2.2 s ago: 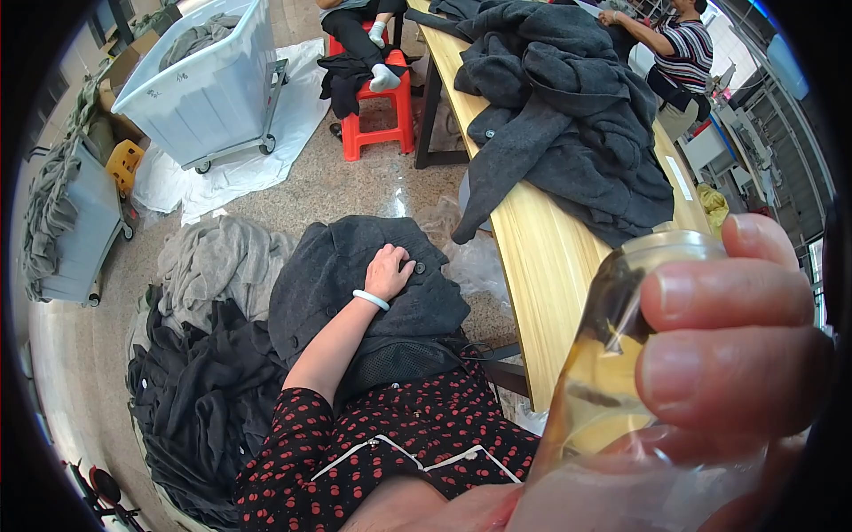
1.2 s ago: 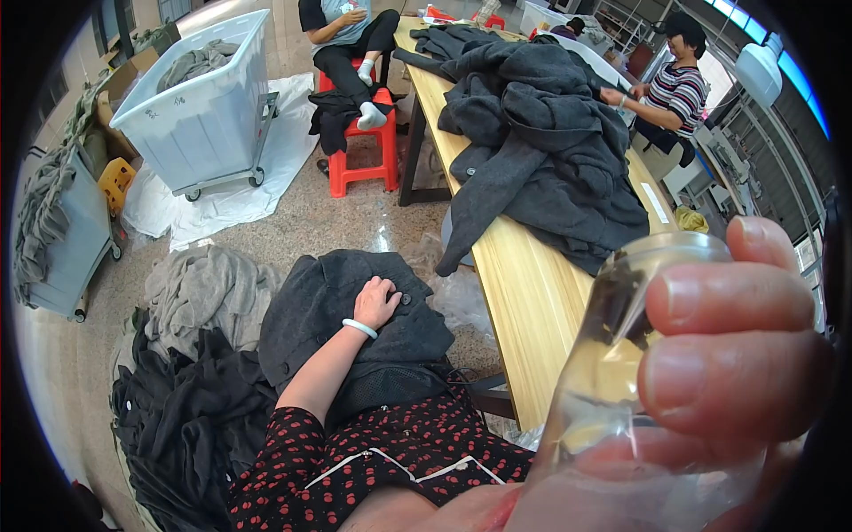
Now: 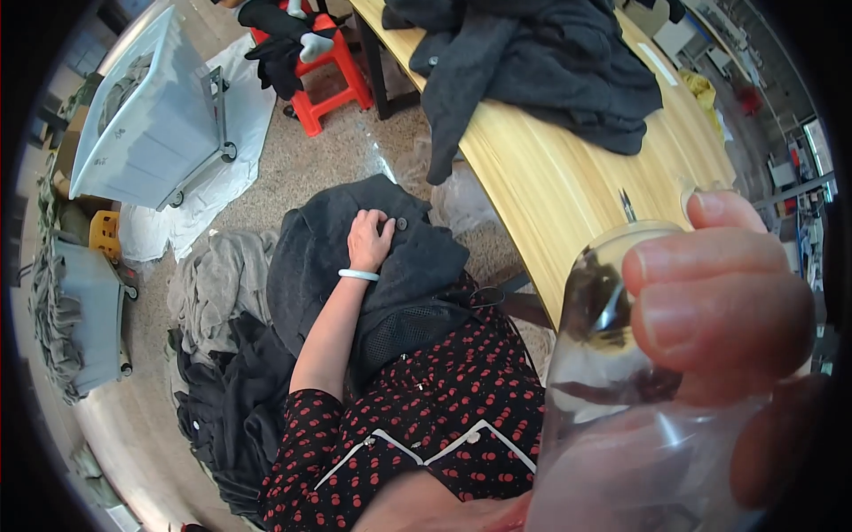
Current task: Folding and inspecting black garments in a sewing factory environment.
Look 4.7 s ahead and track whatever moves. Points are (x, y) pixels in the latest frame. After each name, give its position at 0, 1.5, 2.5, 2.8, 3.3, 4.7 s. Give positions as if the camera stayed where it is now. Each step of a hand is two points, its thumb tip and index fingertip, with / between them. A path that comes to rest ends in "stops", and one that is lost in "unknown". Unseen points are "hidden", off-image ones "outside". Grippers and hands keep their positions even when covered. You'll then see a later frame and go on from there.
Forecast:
clear glass tea tumbler: (632, 392) (694, 216) (690, 210) (684, 204) (678, 209) (694, 216)
left hand: (392, 224)/(383, 223) (383, 223)/(374, 224) (403, 216)/(394, 213) (409, 208)/(402, 206) (407, 209)/(400, 211) (386, 219)/(382, 222)
right hand: (564, 453)/(616, 313) (682, 205)/(702, 234) (681, 205)/(693, 219) (672, 200)/(690, 213) (664, 199)/(679, 213) (678, 221)/(693, 236)

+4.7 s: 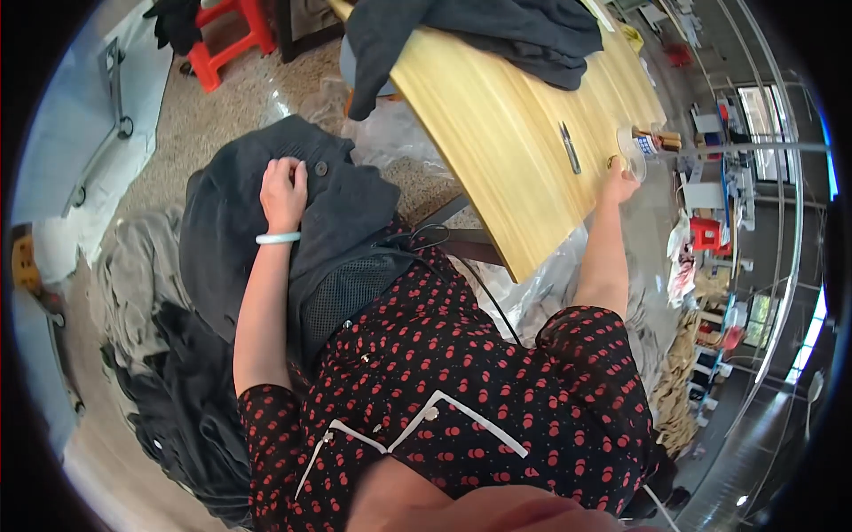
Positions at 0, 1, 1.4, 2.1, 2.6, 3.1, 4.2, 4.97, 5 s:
clear glass tea tumbler: (630, 153) (665, 175) (625, 146) (631, 149) stops
dark gray buttoned cardigan: (282, 219) (282, 219) (282, 219) (282, 219) (264, 222) (261, 227) (261, 237) stops
left hand: (301, 164)/(297, 168) (304, 163)/(299, 168) (302, 170)/(296, 174) (307, 160)/(300, 163) (321, 175)/(305, 169) (308, 159)/(302, 157) (324, 176)/(307, 165) (313, 167)/(313, 151) (313, 166)/(315, 151)
right hand: (612, 155)/(626, 170) (617, 141)/(627, 163) (614, 140)/(633, 169) (437, 154)/(422, 139) (355, 190)/(340, 181) (341, 168)/(327, 164) (335, 166)/(327, 157) (338, 148)/(325, 138) (336, 145)/(324, 135)

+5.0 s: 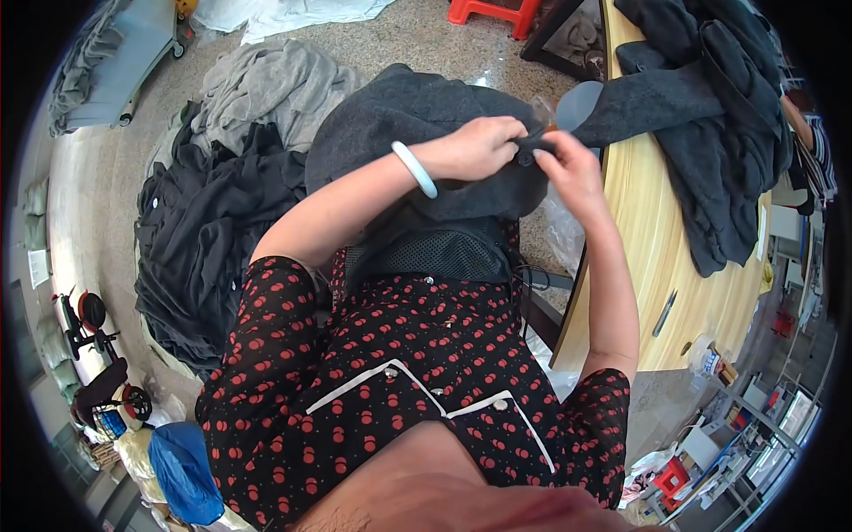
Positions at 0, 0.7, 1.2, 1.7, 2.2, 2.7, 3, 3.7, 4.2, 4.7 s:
dark gray buttoned cardigan: (419, 146) (339, 158) (338, 153) (301, 124) (412, 157) (406, 152) (410, 153) (400, 150) (399, 151) (389, 151)
left hand: (513, 147)/(521, 139) (446, 195)/(432, 163) (380, 168)/(380, 137) (327, 177)/(321, 162) (381, 191)/(366, 187) (471, 165)/(454, 169) (463, 175)/(454, 173) (463, 175)/(454, 167) (456, 173)/(447, 168) (466, 178)/(467, 169)
right hand: (540, 151)/(538, 136) (603, 114)/(593, 100) (612, 124)/(604, 113) (669, 149)/(657, 130) (514, 159)/(516, 136) (470, 193)/(473, 180) (474, 190)/(471, 179) (477, 178)/(479, 162) (481, 178)/(479, 163) (486, 170)/(479, 156)

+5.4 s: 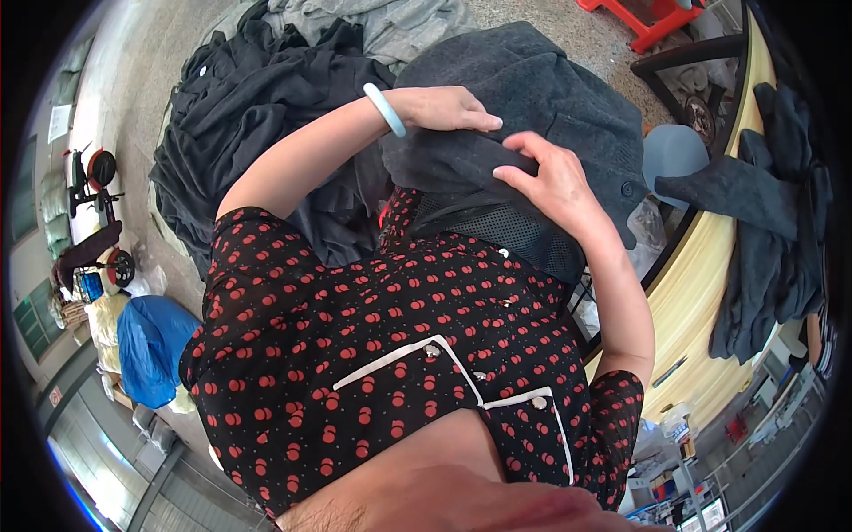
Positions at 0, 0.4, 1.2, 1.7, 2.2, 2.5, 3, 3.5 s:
left hand: (499, 125)/(477, 136) (505, 153)/(493, 146) (513, 134)/(503, 134) (498, 139)/(503, 126) (498, 144)/(485, 144) (445, 116)/(445, 124) (449, 133)/(446, 129) (447, 123)/(442, 122)
right hand: (504, 173)/(511, 148) (508, 178)/(519, 163) (521, 152)/(526, 140) (527, 148)/(529, 137) (542, 143)/(538, 128) (530, 128)/(523, 111) (463, 177)/(464, 165) (459, 150)/(453, 141)

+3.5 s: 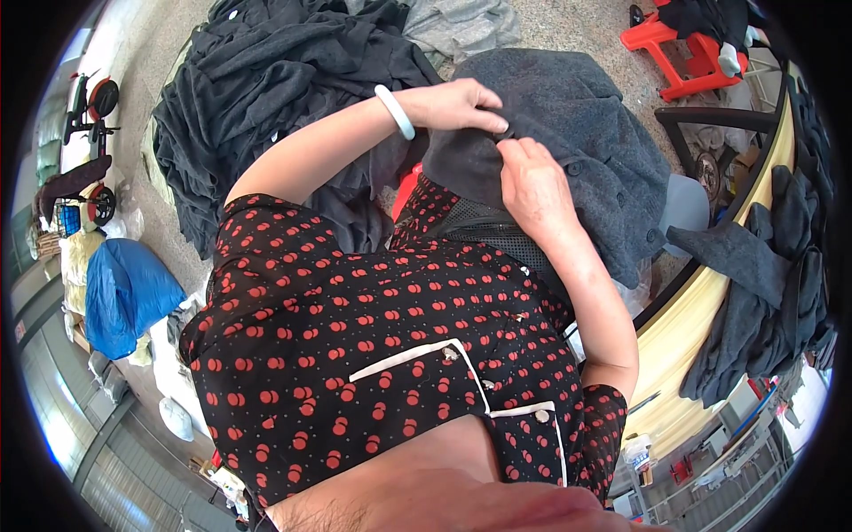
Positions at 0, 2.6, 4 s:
dark gray buttoned cardigan: (549, 146) (131, 97) hidden
dark gray buttoned cardigan: (772, 277) (772, 277) (785, 343)
left hand: (500, 131)/(490, 127) (72, 95)/(64, 93) (730, 133)/(711, 144)
right hand: (509, 161)/(505, 151) (709, 203)/(727, 197) (805, 369)/(808, 361)

